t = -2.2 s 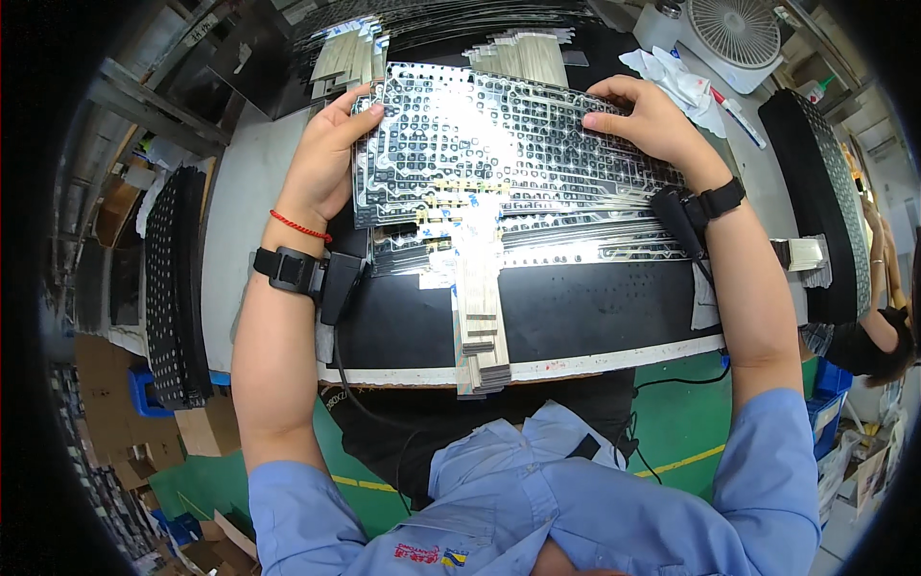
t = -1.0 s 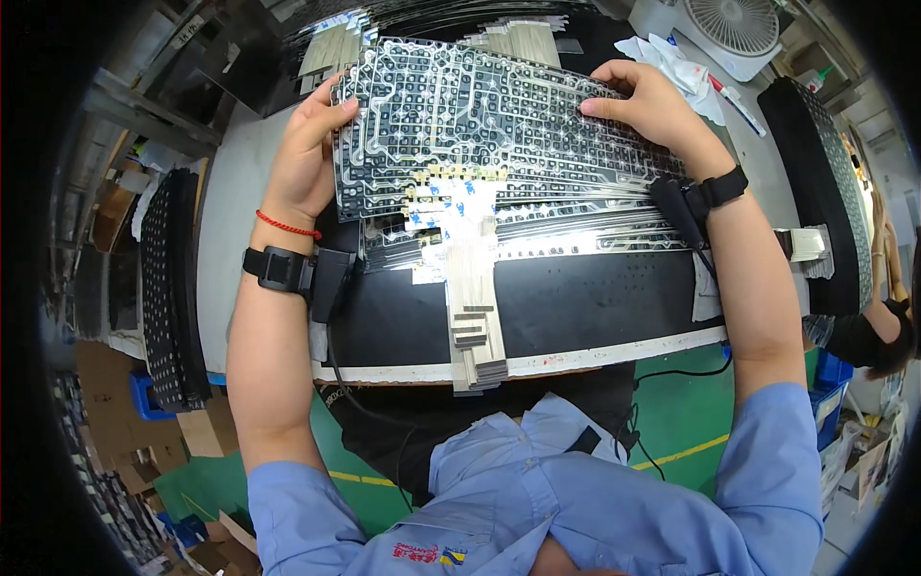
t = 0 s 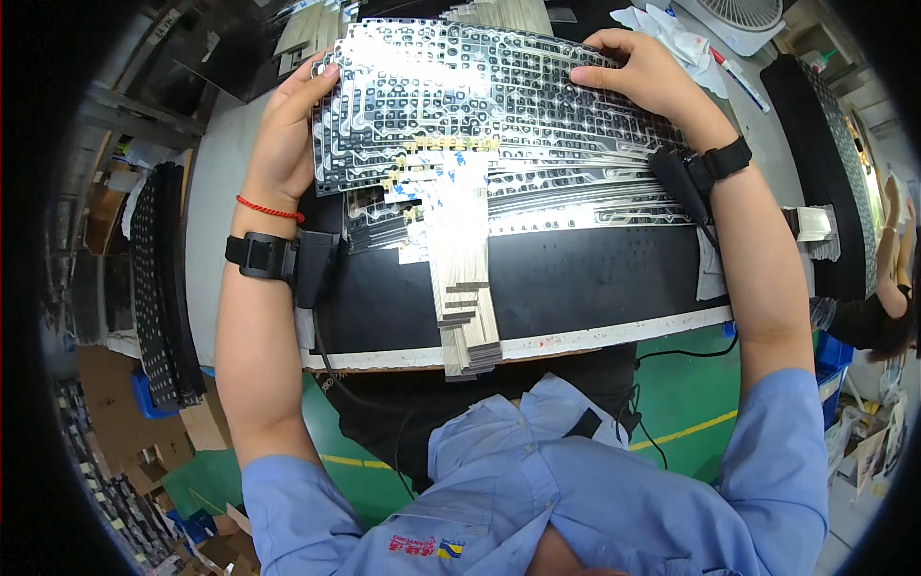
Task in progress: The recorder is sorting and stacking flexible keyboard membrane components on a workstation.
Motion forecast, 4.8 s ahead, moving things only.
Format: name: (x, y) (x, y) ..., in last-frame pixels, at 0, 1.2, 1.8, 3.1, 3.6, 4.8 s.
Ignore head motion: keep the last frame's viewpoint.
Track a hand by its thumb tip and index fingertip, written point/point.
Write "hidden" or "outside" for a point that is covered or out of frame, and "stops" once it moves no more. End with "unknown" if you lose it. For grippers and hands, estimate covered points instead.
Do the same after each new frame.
bunch of keyboard membrane sheets: (482, 105) (476, 95) (486, 100) (501, 92) (485, 96) (487, 106)
left hand: (333, 73)/(354, 50) (339, 76)/(351, 44) (346, 77)/(360, 42) (353, 76)/(368, 42) (352, 76)/(364, 40) (353, 88)/(356, 51)
right hand: (572, 78)/(580, 65) (579, 51)/(586, 58) (611, 49)/(600, 27) (425, 452)/(406, 439) (567, 74)/(575, 46) (563, 84)/(572, 55)

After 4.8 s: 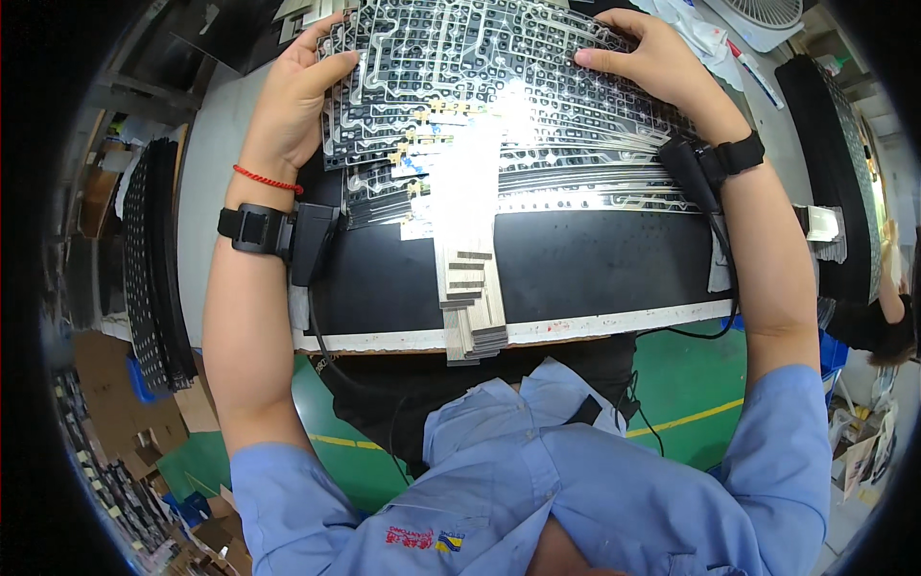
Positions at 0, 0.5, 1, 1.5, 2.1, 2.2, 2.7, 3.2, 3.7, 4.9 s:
bunch of keyboard membrane sheets: (497, 79) (488, 72) (488, 71) (492, 66) (496, 64) (495, 63) (493, 63) (494, 71) (497, 67) (511, 34)
left hand: (355, 56)/(360, 19) (349, 51)/(356, 20) (349, 47)/(359, 17) (342, 45)/(361, 18) (341, 43)/(366, 25) (341, 45)/(367, 32) (337, 42)/(359, 24) (352, 56)/(354, 29) (344, 46)/(361, 25) (354, 21)/(382, 43)
right hand: (577, 61)/(586, 33) (581, 59)/(589, 30) (580, 57)/(590, 32) (586, 56)/(597, 38) (593, 50)/(603, 34) (595, 48)/(607, 33) (592, 50)/(605, 32) (598, 51)/(613, 39) (600, 47)/(611, 39) (621, 30)/(627, 27)

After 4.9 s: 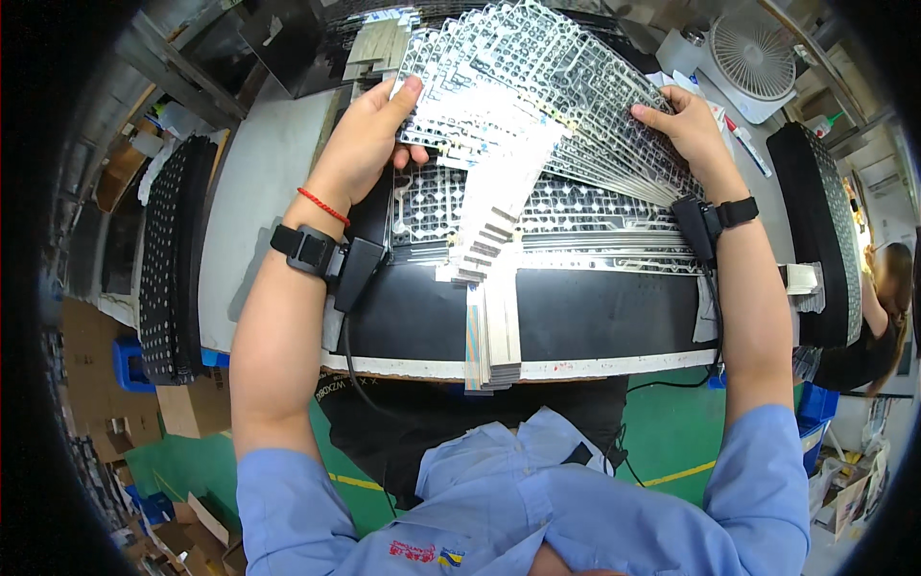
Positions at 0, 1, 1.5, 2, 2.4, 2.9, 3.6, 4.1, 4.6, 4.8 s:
bunch of keyboard membrane sheets: (540, 104) (525, 92) (477, 6) (477, 6) (477, 6) hidden hidden hidden hidden hidden
bunch of keyboard membrane sheets: (540, 213) (540, 213) (537, 189) (530, 185) (536, 160) (538, 158) (538, 152) (540, 149) stops
left hand: (418, 75)/(435, 98) (399, 62)/(412, 59) (297, 55)/(319, 43) (343, 65)/(375, 62) (424, 101)/(443, 73) (421, 105)/(431, 77) (411, 96)/(429, 80) stops
right hand: (634, 108)/(640, 105) (626, 90)/(647, 63) (581, 158)/(586, 133) (579, 169)/(586, 136) (588, 155)/(594, 123) (594, 151)/(604, 126) (602, 146)/(605, 118) (604, 140)/(616, 124) (610, 138)/(625, 127) (619, 136)/(629, 123)

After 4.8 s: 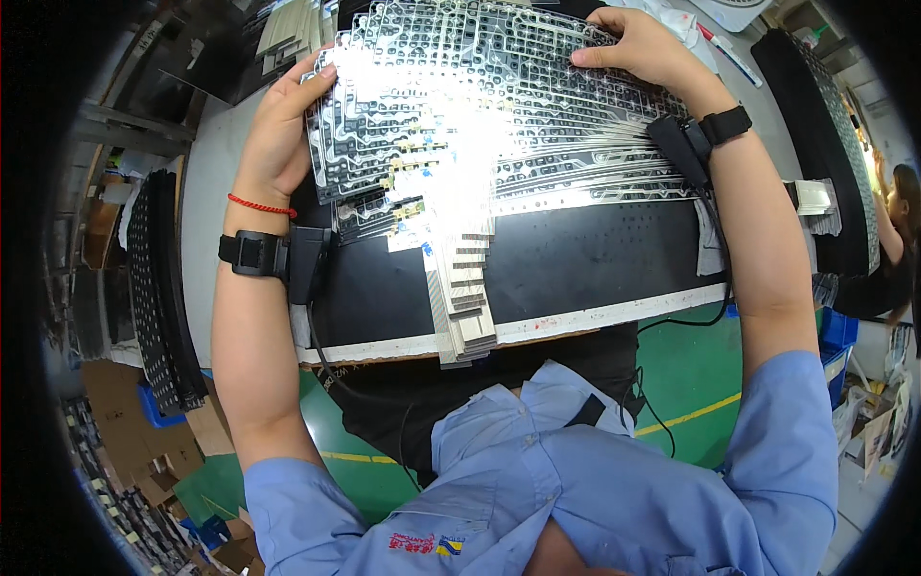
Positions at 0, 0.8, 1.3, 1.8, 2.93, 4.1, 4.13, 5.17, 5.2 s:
bunch of keyboard membrane sheets: (486, 86) (490, 84) (495, 78) (498, 72) (495, 78) (485, 57) (486, 56) (481, 64) (482, 65)
left hand: (335, 71)/(349, 50) (336, 82)/(348, 57) (325, 73)/(343, 47) (327, 75)/(343, 48) (330, 73)/(352, 76) (356, 69)/(375, 77) (357, 68)/(375, 78) (322, 57)/(344, 61) (320, 56)/(340, 59)
right hand: (578, 61)/(588, 46) (584, 57)/(593, 46) (593, 52)/(600, 39) (598, 47)/(604, 35) (613, 43)/(614, 30) (573, 35)/(583, 28) (573, 35)/(583, 28) (559, 54)/(568, 36) (560, 53)/(568, 36)

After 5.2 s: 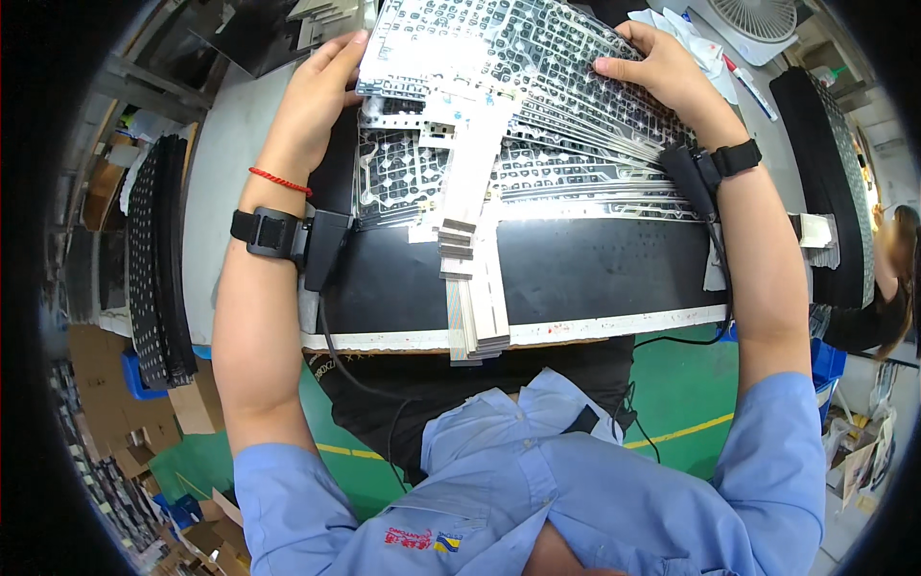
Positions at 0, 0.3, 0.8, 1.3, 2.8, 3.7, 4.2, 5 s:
bunch of keyboard membrane sheets: (521, 69) (519, 81) (514, 108) (509, 110) (509, 106) (512, 103) stops
left hand: (359, 36)/(376, 43) (377, 51)/(388, 37) (380, 60)/(394, 29) (376, 61)/(387, 38) (369, 55)/(388, 41) (371, 63)/(384, 50) (367, 61)/(389, 49) (368, 57)/(388, 40)
right hand: (593, 67)/(601, 52) (588, 76)/(599, 57) (574, 88)/(581, 63) (590, 87)/(588, 59) (592, 74)/(608, 61) (596, 70)/(611, 61) (598, 67)/(610, 56) (608, 67)/(615, 60)

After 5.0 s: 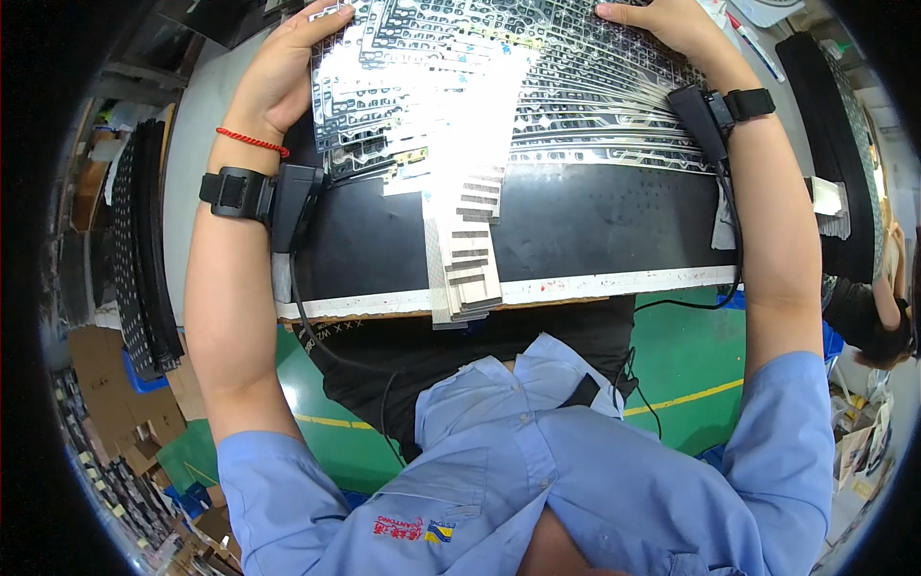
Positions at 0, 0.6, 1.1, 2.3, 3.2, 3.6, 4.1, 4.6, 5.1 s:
bunch of keyboard membrane sheets: (501, 50) (504, 47) (501, 49) outside outside outside outside outside hidden
bunch of keyboard membrane sheets: hidden hidden hidden (510, 118) (522, 94) (515, 94) (500, 83) (503, 44) (508, 52)
left hand: (338, 14)/outside (346, 17)/outside (337, 9)/outside outside outside outside outside (368, 7)/outside (375, 12)/outside
right hand: (600, 13)/(608, 7) (609, 10)/(615, 6) (598, 13)/(607, 5) outside (551, 88)/(570, 41) (551, 89)/(572, 40) (558, 77)/(568, 35) (567, 50)/(569, 19) (565, 42)/(568, 11)

